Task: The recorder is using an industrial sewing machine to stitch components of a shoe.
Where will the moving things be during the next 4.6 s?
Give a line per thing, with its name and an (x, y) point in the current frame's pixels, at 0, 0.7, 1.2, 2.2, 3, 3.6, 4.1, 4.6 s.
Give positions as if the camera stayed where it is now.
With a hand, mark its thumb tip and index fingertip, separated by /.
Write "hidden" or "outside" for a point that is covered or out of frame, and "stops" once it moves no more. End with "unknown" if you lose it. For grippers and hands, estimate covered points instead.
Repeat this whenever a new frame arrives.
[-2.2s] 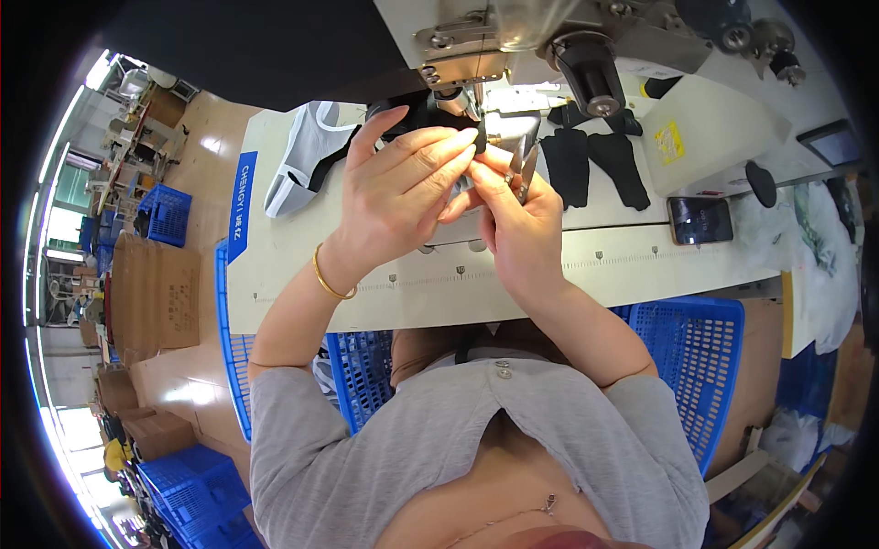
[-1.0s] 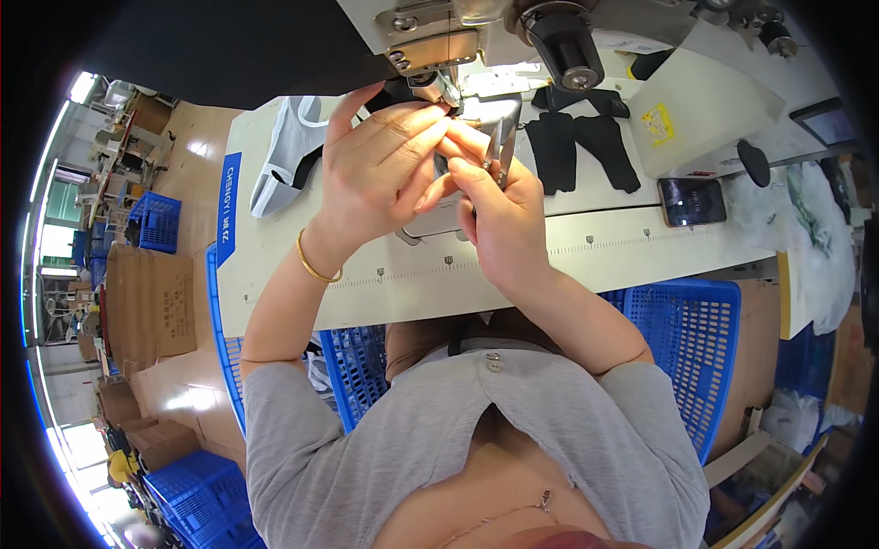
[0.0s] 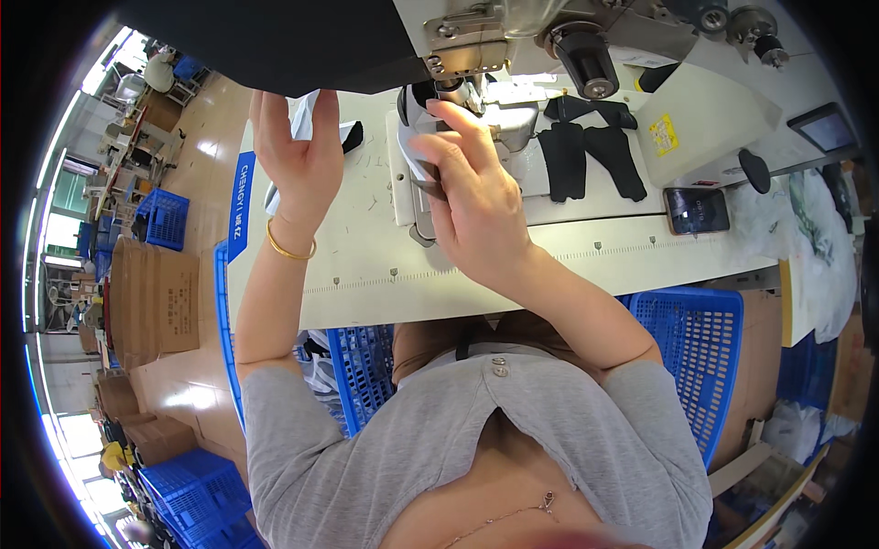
grey mesh shoe upper with black lining: (416, 130) (380, 295) (411, 266) (443, 271) (448, 288) (457, 289) stops
metal thread snips: (431, 178) (432, 309) (418, 189) (472, 232) (494, 268) (478, 259) stops
left hand: (324, 91)/(307, 62) (359, 265)/(387, 259) (387, 222)/(390, 240) (419, 229)/(426, 227) (427, 228)/(413, 248) (425, 256)/(423, 237) (417, 257)/(417, 251) (439, 251)/(431, 236)
right hand: (434, 188)/(422, 146) (415, 296)/(401, 283) (402, 208)/(385, 193) (461, 235)/(472, 229) (469, 266)/(448, 258) (465, 270)/(456, 251) (468, 270)/(458, 246) (468, 271)/(461, 244)

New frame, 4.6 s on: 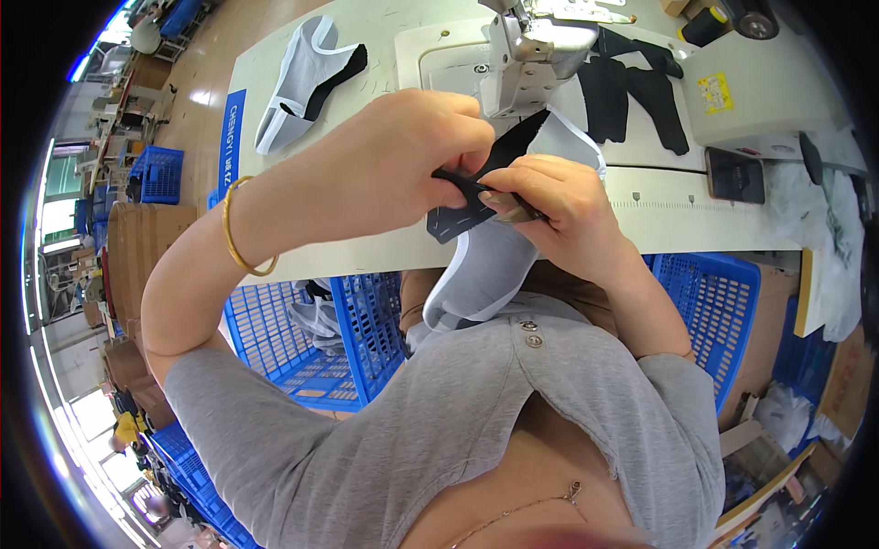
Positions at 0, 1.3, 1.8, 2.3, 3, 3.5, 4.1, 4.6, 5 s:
grey mesh shoe upper with black lining: (492, 240) (507, 235) (507, 229) (487, 221) (460, 146) (462, 144) (464, 138) (503, 135) (501, 138)
metal thread snips: (511, 206) (532, 203) (560, 191) (562, 184) (591, 78) (587, 85) (583, 82) (587, 103) (582, 102)
left hand: (465, 191)/(457, 172) (459, 190)/(455, 168) (480, 154)/(479, 150) (479, 126)/(477, 127) (496, 23)/(484, 10) (484, 27)/(471, 11) (488, 20)/(474, 5) (484, 154)/(521, 97) (514, 126)/(526, 88)
right hand: (498, 215)/(492, 183) (504, 202)/(506, 182) (517, 187)/(524, 171) (522, 174)/(525, 162) (544, 74)/(537, 84) (541, 82)/(532, 92) (541, 82)/(532, 93) (541, 90)/(531, 95) (539, 94)/(522, 94)

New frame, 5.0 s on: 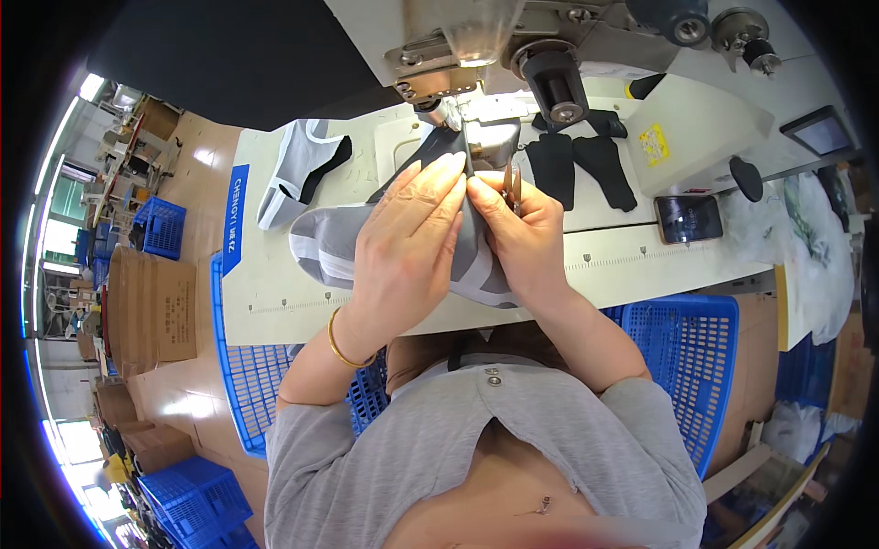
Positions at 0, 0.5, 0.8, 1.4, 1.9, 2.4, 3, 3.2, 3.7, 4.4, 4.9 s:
grey mesh shoe upper with black lining: (446, 226) (443, 222) (444, 225) (451, 227) (454, 215) (452, 214) (451, 207) (435, 195) (425, 227) (413, 274) (430, 297)
metal thread snips: (512, 187) (509, 161) (516, 181) (523, 184) (519, 162) (525, 164) (528, 157) (528, 160) (508, 177) (489, 247) (505, 221)
left hand: (454, 216)/(462, 184) (454, 192)/(458, 163) (454, 175)/(463, 144) (449, 175)/(460, 153) (445, 175)/(452, 146) (440, 175)/(454, 147) (438, 167)/(449, 142) (449, 219)/(431, 186) (375, 211)/(384, 184) (390, 252)/(367, 208) (464, 263)/(450, 272)
right hand: (475, 187)/(464, 187) (476, 168)/(465, 173) (479, 185)/(473, 186) (484, 188)/(477, 187) (481, 166)/(478, 168) (482, 168)/(479, 164) (487, 163)/(487, 162) (490, 167)/(489, 166) (478, 172)/(475, 182) (465, 251)/(467, 247) (486, 217)/(483, 238)

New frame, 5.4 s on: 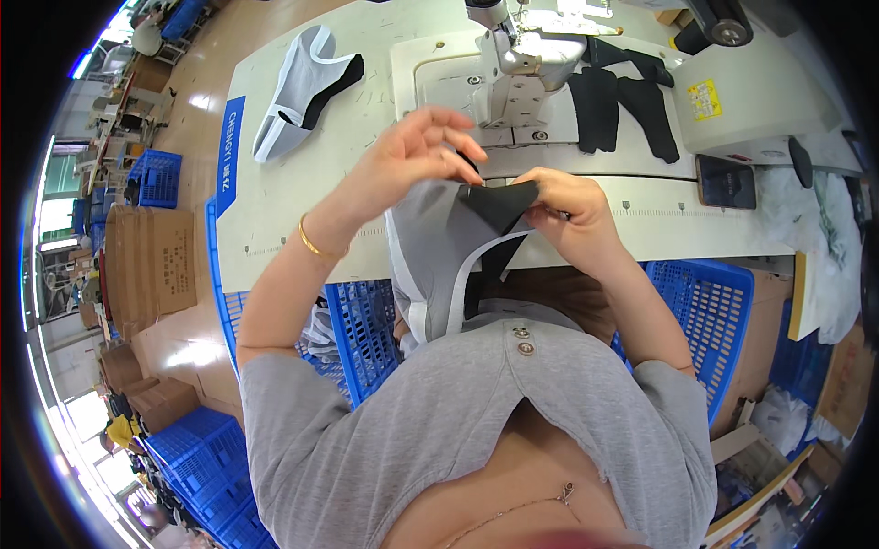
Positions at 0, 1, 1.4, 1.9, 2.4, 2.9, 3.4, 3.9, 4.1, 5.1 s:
grey mesh shoe upper with black lining: (446, 236) (442, 244) (444, 244) (455, 230) (457, 233) (453, 235) (401, 181) (421, 91) (425, 86) (443, 76)
metal thread snips: (552, 211) (549, 208) (538, 220) (544, 230) (546, 228) (545, 233) (549, 193) (594, 105) (590, 102) (579, 105)
left hand: (467, 165)/(476, 152) (488, 211)/(479, 200) (486, 218)/(478, 203) (475, 195)/(456, 223) (478, 210)/(474, 212) (479, 206)/(478, 190) (453, 130)/(446, 124) (480, 39)/(486, 52) (477, 30)/(480, 52) (465, 30)/(426, 30)
right hand: (526, 216)/(510, 204) (515, 211)/(517, 201) (520, 221)/(518, 206) (531, 225)/(530, 210) (539, 226)/(533, 208) (538, 229)/(531, 212) (509, 183)/(510, 171) (546, 91)/(534, 95) (543, 87)/(532, 93) (532, 91)/(526, 99)

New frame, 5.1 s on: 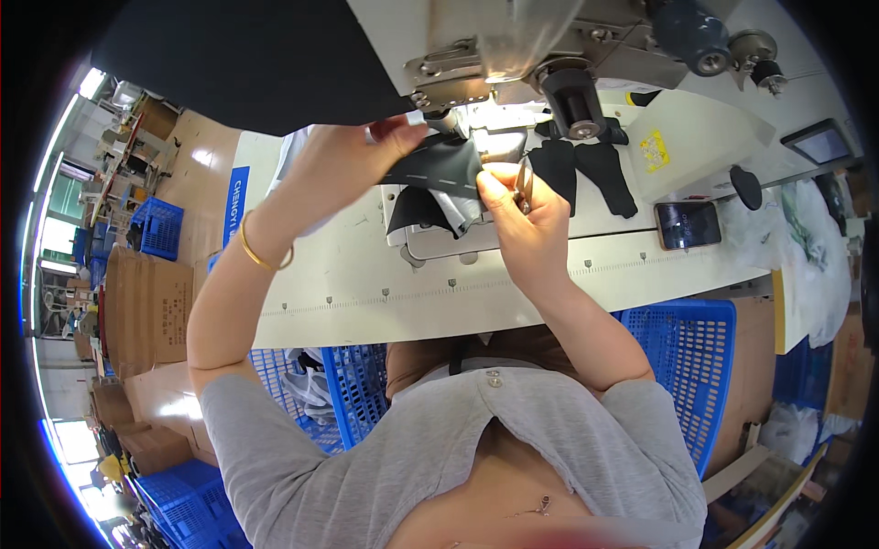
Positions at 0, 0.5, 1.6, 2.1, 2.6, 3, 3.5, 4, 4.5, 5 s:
grey mesh shoe upper with black lining: (412, 172) (418, 174) (394, 134) (387, 131) (388, 126) (389, 127) (410, 129) (408, 137) (434, 149) (414, 143)
metal thread snips: (523, 185) (522, 188) (517, 176) (512, 175) (506, 181) (489, 191) (482, 189) (479, 183) (519, 207) (510, 231)
left hand: (427, 132)/(399, 127) (421, 151)/(405, 143) (457, 183)/(464, 156) (455, 186)/(470, 152) (457, 173)/(467, 150) (460, 165)/(461, 155) (439, 183)/(459, 155) (441, 182)/(452, 150) (422, 174)/(426, 126) (396, 136)/(402, 120)
right hand: (483, 179)/(480, 185) (483, 181)/(478, 189) (478, 170)/(463, 173) (475, 173)/(458, 168) (472, 172)/(458, 173) (458, 188)/(453, 198) (449, 188)/(436, 172) (448, 181)/(434, 163) (490, 202)/(468, 184) (481, 221)/(459, 209)

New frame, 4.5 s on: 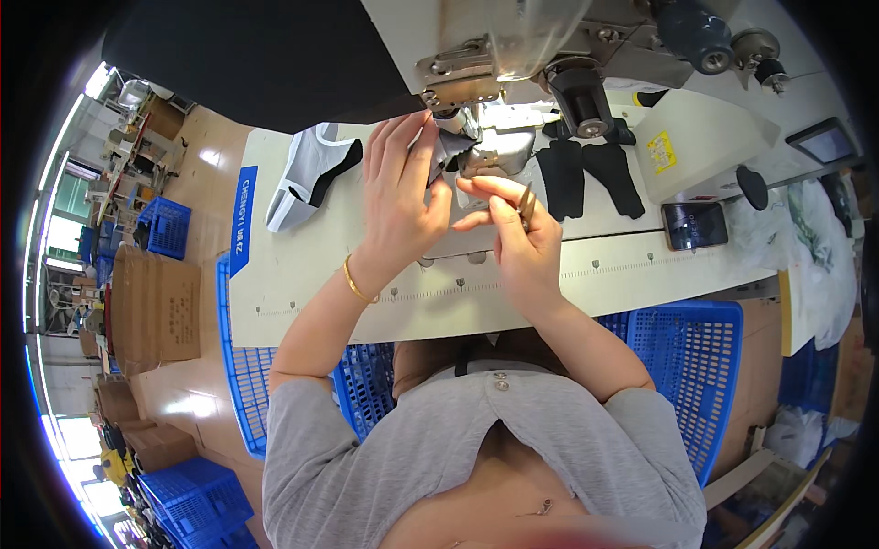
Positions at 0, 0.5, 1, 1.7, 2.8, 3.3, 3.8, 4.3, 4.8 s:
grey mesh shoe upper with black lining: (442, 148) (422, 142) (401, 292) (448, 314) (450, 294) (454, 277) (458, 307) (469, 302) (455, 281)
metal thread snips: (526, 206) (518, 230) (444, 280) (477, 248) (499, 248) (506, 234) (472, 226) (468, 233) (481, 260)
left hand: (430, 173)/(434, 126) (404, 136)/(410, 120) (387, 241)/(386, 250) (441, 233)/(449, 252) (431, 200)/(449, 220) (434, 270)/(398, 242) (440, 249)/(444, 240) (451, 249)/(457, 237) (427, 238)/(432, 226)
right hand: (497, 201)/(476, 183) (489, 220)/(467, 207) (437, 287)/(431, 269) (471, 265)/(484, 241) (478, 272)/(477, 268) (479, 250)/(480, 253) (466, 240)/(479, 216) (468, 248)/(483, 226) (479, 276)/(490, 256)

